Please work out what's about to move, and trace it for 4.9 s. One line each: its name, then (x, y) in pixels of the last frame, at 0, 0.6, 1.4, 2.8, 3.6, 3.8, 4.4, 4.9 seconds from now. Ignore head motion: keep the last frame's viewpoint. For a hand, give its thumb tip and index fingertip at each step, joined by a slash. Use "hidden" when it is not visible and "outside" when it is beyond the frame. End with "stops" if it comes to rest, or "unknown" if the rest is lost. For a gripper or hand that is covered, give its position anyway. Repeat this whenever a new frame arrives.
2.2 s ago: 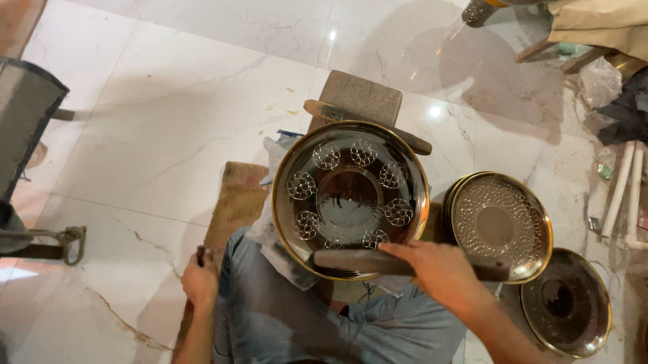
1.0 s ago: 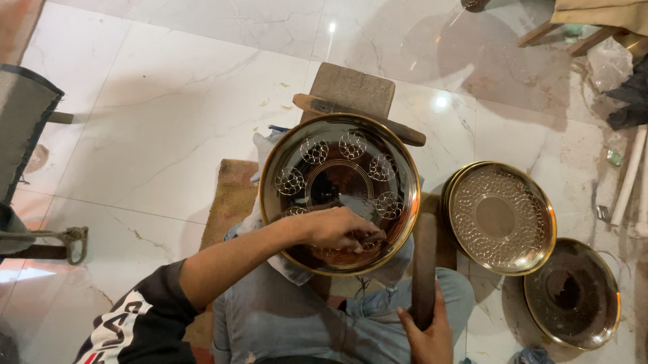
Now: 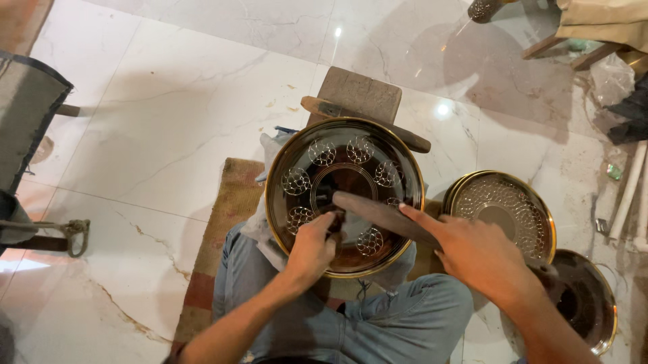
long dark wooden striking stick: (430, 234) (358, 173) (408, 199) (438, 267) (415, 208) (404, 206) (387, 193) (377, 195)
small metal chisel: (335, 221) (314, 229) (347, 221) (373, 234) (329, 219) (321, 222) (316, 225) (328, 215)
left hand: (340, 232)/(338, 221) (329, 232)/(317, 228) (346, 236)/(349, 225) (361, 246)/(385, 230) (338, 225)/(330, 216) (333, 227)/(323, 223) (330, 226)/(318, 220) (339, 223)/(332, 217)
right hand: (439, 257)/(404, 207) (367, 202)/(363, 140) (415, 234)/(422, 181) (417, 289)/(449, 263) (417, 217)/(367, 184) (412, 215)/(365, 181) (405, 202)/(356, 172) (393, 218)/(367, 161)

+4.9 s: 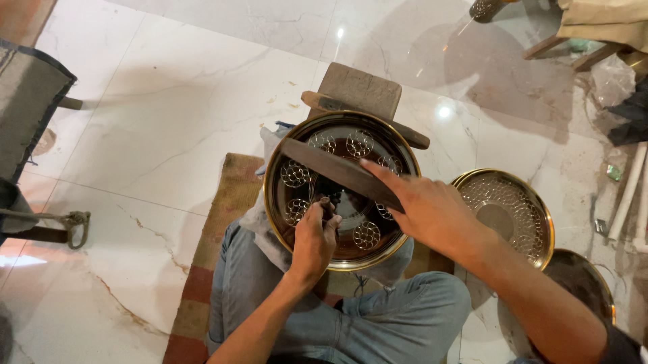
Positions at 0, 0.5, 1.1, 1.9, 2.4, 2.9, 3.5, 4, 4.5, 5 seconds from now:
long dark wooden striking stick: (375, 189) (404, 200) (427, 277) (390, 312) (402, 307) (446, 239) (398, 188) (440, 226) (412, 271) (461, 287)
small metal chisel: (326, 209) (353, 209) (368, 227) (369, 263) (372, 254) (360, 213) (338, 203) (360, 211) (371, 232) (370, 225)
left hand: (337, 217)/(330, 212) (353, 223)/(354, 212) (360, 240)/(383, 225) (351, 264)/(377, 272) (357, 260)/(385, 260) (355, 225)/(367, 213) (343, 217)/(338, 208) (353, 227)/(367, 213) (354, 243)/(379, 233) (355, 236)/(379, 228)
right hand: (391, 212)/(365, 155) (410, 230)/(417, 179) (400, 300)/(439, 271) (373, 318)/(412, 304) (379, 314)/(416, 298) (419, 259)/(445, 229) (410, 221)/(405, 163) (423, 255)/(460, 218) (398, 292)/(432, 269) (418, 290)/(451, 285)

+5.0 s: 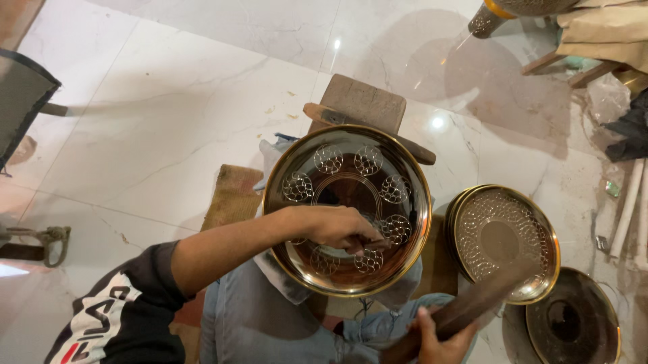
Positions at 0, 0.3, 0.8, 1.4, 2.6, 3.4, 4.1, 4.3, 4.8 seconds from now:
long dark wooden striking stick: (466, 308) (432, 273) (408, 266) (397, 291) (454, 201) (420, 226) (422, 265) (422, 265) (442, 283)
small metal chisel: (374, 245) (365, 233) (268, 206) (216, 257) (348, 228) (362, 234) (363, 245) (367, 250) (373, 261)
left hand: (358, 256)/(383, 247) (353, 244)/(374, 232) (289, 207)/(280, 190) (229, 255)/(226, 249) (359, 240)/(351, 212) (363, 249)/(367, 230) (369, 263)/(368, 243) (369, 266)/(371, 247) (368, 279)/(382, 258)
right hand: (421, 311)/(455, 305) (409, 292)/(441, 252) (410, 294)/(419, 240) (409, 304)/(367, 256) (436, 237)/(462, 193) (435, 260)/(428, 206) (424, 289)/(433, 239) (422, 293)/(432, 244) (418, 309)/(447, 277)

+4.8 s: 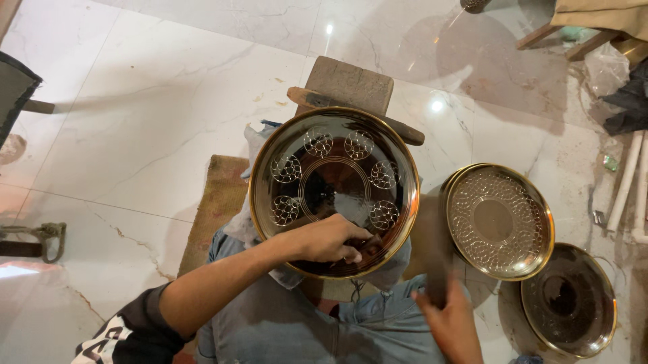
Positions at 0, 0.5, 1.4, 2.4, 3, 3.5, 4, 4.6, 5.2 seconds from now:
long dark wooden striking stick: (435, 263) (433, 285) (436, 225) (443, 203) (414, 172) (425, 215) (430, 276) (424, 235) (395, 200)
small metal chisel: (364, 244) (299, 202) (381, 207) (356, 200) (352, 198) (371, 207) (384, 240) (363, 210) (330, 209)
left hand: (360, 261)/(374, 241) (313, 214)/(308, 188) (372, 222)/(394, 201) (361, 213)/(366, 191) (361, 208)/(360, 184) (367, 222)/(380, 200) (369, 248)/(395, 242) (362, 223)/(376, 203) (339, 217)/(331, 207)
right hand: (413, 289)/(440, 257) (406, 317)/(433, 300) (436, 256)/(464, 229) (435, 250)/(444, 195) (407, 219)/(438, 160) (435, 244)/(461, 202) (404, 308)/(441, 284) (435, 266)/(454, 223) (411, 220)/(376, 164)

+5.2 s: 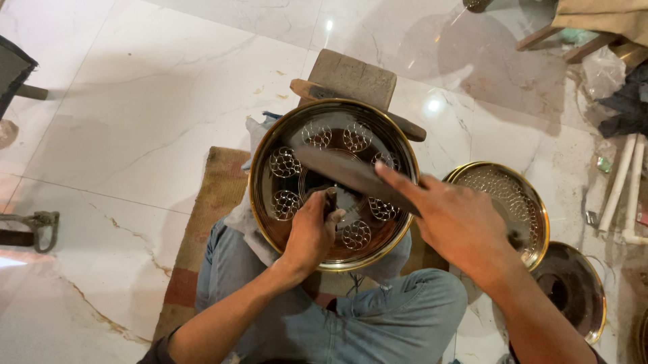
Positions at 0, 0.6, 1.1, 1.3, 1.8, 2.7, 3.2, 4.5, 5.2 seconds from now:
long dark wooden striking stick: (397, 194) (494, 184) (429, 254) (416, 276) (451, 221) (419, 185) (418, 224) (395, 200) (467, 177)
small metal chisel: (330, 203) (363, 200) (377, 222) (382, 236) (359, 209) (354, 203) (358, 213) (330, 209) (354, 209)
left hand: (339, 212)/(331, 201) (367, 217)/(372, 193) (370, 234)/(392, 218) (364, 243)/(392, 236) (357, 221)/(369, 201) (357, 219)/(360, 191) (355, 223)/(369, 204) (335, 221)/(331, 210) (356, 224)/(360, 196)
right hand: (412, 215)/(379, 158) (444, 214)/(496, 173) (415, 276)/(443, 242) (400, 293)/(437, 270) (424, 251)/(446, 211) (414, 221)/(433, 165) (426, 248)/(440, 207) (424, 225)/(394, 175) (430, 206)/(461, 172)

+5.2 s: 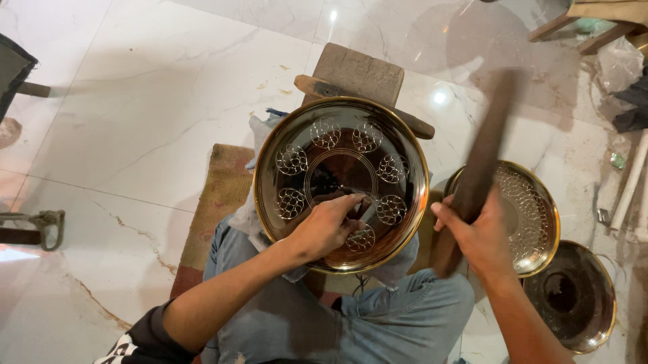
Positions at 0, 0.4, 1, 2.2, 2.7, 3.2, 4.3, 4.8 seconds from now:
long dark wooden striking stick: (477, 177) (446, 238) (449, 315) (439, 193) (438, 249) (407, 312) (423, 220) (500, 213)
small metal chisel: (359, 208) (371, 218) (381, 252) (361, 215) (367, 228) (378, 265) (331, 216) (364, 222)
left hand: (362, 223)/(366, 196) (363, 230)/(380, 214) (364, 261)/(390, 254) (364, 232)/(367, 204) (367, 242)/(381, 222) (356, 268)/(384, 270) (338, 227)/(333, 209) (362, 241)/(371, 215)
right hand: (438, 206)/(470, 171) (423, 256)/(444, 225) (399, 317)/(432, 306) (427, 231)/(459, 180) (421, 277)/(444, 235) (391, 331)/(423, 308) (420, 237)/(391, 183) (443, 235)/(461, 220)

